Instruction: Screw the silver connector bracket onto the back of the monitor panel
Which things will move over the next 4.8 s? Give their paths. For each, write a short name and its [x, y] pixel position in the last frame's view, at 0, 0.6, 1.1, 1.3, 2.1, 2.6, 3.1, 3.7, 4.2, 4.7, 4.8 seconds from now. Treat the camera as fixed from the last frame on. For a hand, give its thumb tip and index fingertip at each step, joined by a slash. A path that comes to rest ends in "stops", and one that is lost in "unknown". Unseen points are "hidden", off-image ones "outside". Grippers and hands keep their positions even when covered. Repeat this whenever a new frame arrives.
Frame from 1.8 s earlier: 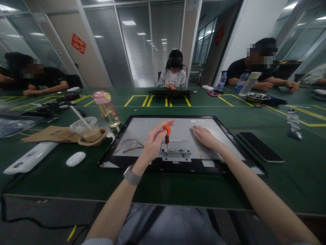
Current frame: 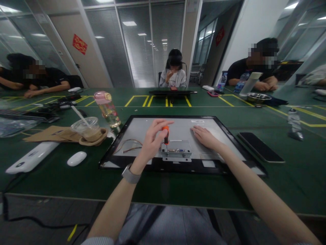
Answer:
left hand: [167, 129]/[173, 125] [166, 130]/[174, 126] [172, 133]/[173, 128] [163, 128]/[172, 121] [163, 128]/[172, 122] [163, 129]/[172, 122] [167, 130]/[173, 123] [173, 133]/[171, 126] [171, 132]/[172, 124] [168, 133]/[173, 123] [168, 133]/[172, 122]

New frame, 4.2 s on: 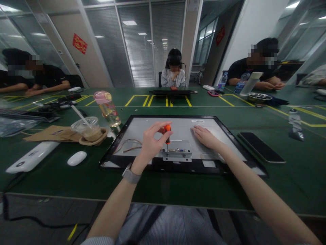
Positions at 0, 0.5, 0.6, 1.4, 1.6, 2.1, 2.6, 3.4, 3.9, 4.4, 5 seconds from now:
left hand: [172, 132]/[172, 124] [168, 133]/[173, 123] [168, 132]/[173, 122] [172, 134]/[173, 125] [171, 134]/[174, 127] [173, 134]/[174, 126] [169, 133]/[173, 124] [165, 132]/[172, 123] [167, 134]/[174, 124] [171, 135]/[171, 127] [169, 136]/[173, 126]

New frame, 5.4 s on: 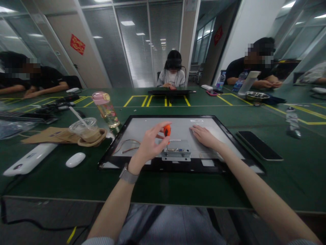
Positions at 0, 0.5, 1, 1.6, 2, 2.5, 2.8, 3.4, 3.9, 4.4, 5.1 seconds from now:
orange and black screwdriver: [167, 135] [167, 135] [166, 134] [170, 134] [176, 136] [177, 137] [177, 137] [152, 126] [150, 138] [143, 137] [143, 137]
left hand: [169, 137]/[172, 124] [172, 136]/[172, 124] [171, 135]/[170, 124] [172, 133]/[166, 122] [177, 137]/[172, 126] [179, 139]/[175, 127] [179, 138]/[174, 127] [154, 128]/[157, 120] [154, 137]/[156, 136] [164, 156]/[168, 141] [165, 154]/[168, 140]
right hand: [195, 133]/[190, 128] [194, 133]/[190, 129] [195, 133]/[189, 129] [194, 133]/[189, 129] [194, 133]/[189, 128] [194, 133]/[189, 128] [194, 133]/[189, 128] [194, 133]/[189, 129] [186, 142]/[185, 142] [189, 156]/[183, 141] [190, 155]/[184, 142]

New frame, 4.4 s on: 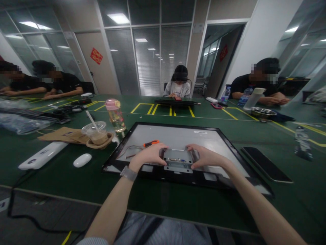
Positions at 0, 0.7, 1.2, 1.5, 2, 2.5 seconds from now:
left hand: [166, 165]/[171, 150] [167, 163]/[171, 149] [168, 159]/[172, 144] [167, 158]/[172, 145] [167, 163]/[171, 148] [167, 163]/[172, 148]
right hand: [192, 168]/[186, 152] [192, 167]/[187, 153] [193, 159]/[188, 145] [191, 161]/[186, 148] [193, 165]/[189, 151] [193, 166]/[190, 151]

